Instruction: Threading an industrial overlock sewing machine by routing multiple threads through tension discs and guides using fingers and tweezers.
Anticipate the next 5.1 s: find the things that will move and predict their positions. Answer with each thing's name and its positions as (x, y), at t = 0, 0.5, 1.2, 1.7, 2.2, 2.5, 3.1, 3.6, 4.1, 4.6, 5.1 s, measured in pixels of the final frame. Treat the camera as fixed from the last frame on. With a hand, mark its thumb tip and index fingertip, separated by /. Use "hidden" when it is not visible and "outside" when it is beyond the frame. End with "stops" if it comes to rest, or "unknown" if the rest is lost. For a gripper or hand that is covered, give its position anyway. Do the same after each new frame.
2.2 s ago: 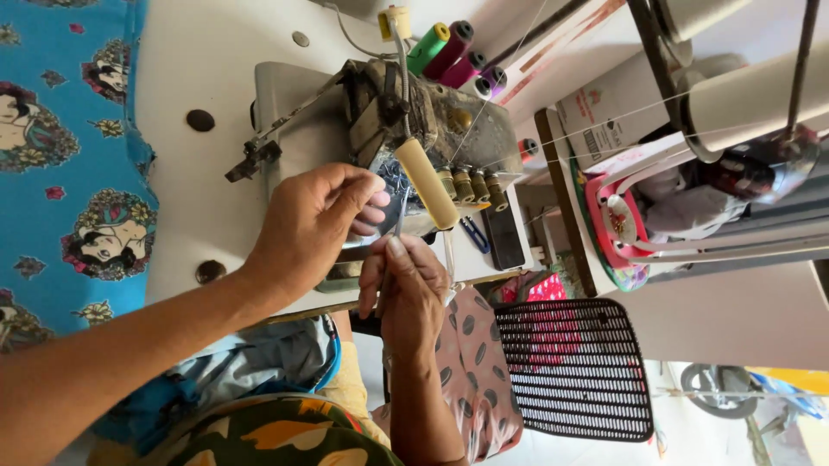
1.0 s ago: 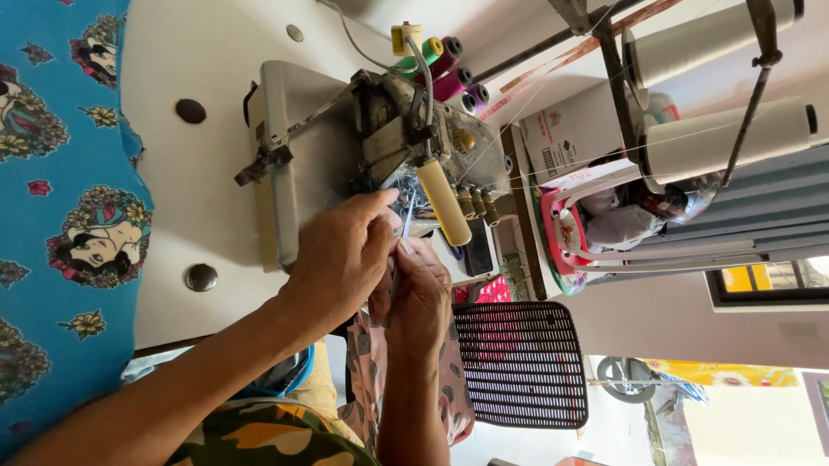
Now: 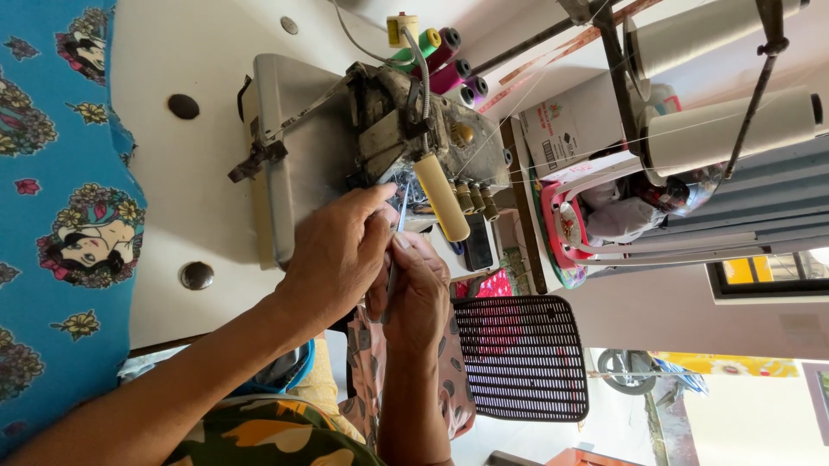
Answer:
metal tweezers: (400, 224) (402, 234) (398, 269) (430, 232) (433, 225) (430, 212) (430, 208) stops
white sewing thread: (400, 188) (404, 193) (408, 201) (411, 212) (406, 202) (400, 192) (397, 187) stops
left hand: (387, 210)/(399, 185) (397, 201)/(400, 202) (392, 193)/(397, 209) (393, 201)/(402, 202) (392, 197)/(402, 199) (381, 199)/(394, 191) (390, 201)/(393, 183) stops
right hand: (401, 241)/(378, 243) (403, 251)/(380, 252) (402, 287)/(396, 269) (435, 243)/(432, 232) (438, 238)/(435, 248) (462, 228)/(455, 237) (472, 227)/(455, 232) (470, 231)/(453, 231) (471, 233)/(454, 232) (470, 232)/(454, 238) (470, 232)/(459, 242)

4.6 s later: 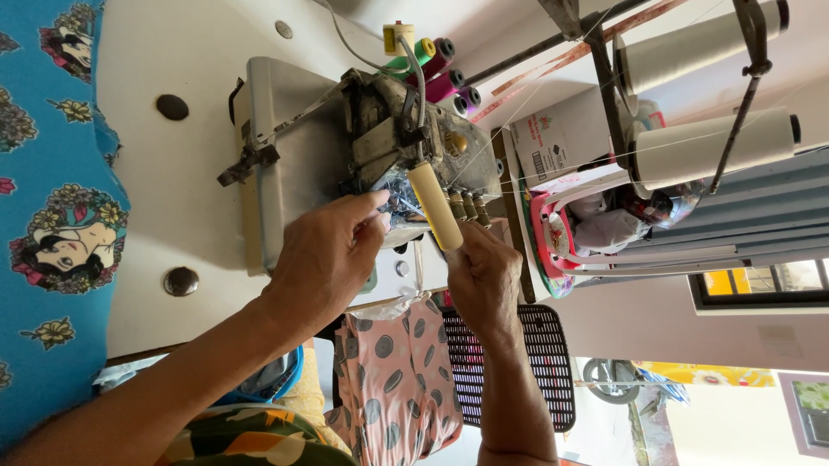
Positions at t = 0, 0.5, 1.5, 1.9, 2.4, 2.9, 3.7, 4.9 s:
right hand: (465, 246)/(449, 251) (465, 245)/(454, 256) (463, 247)/(451, 252) (461, 248)/(448, 247) (458, 246)/(447, 247) (462, 248)/(448, 246) (465, 249)/(448, 246) (464, 244)/(445, 231)

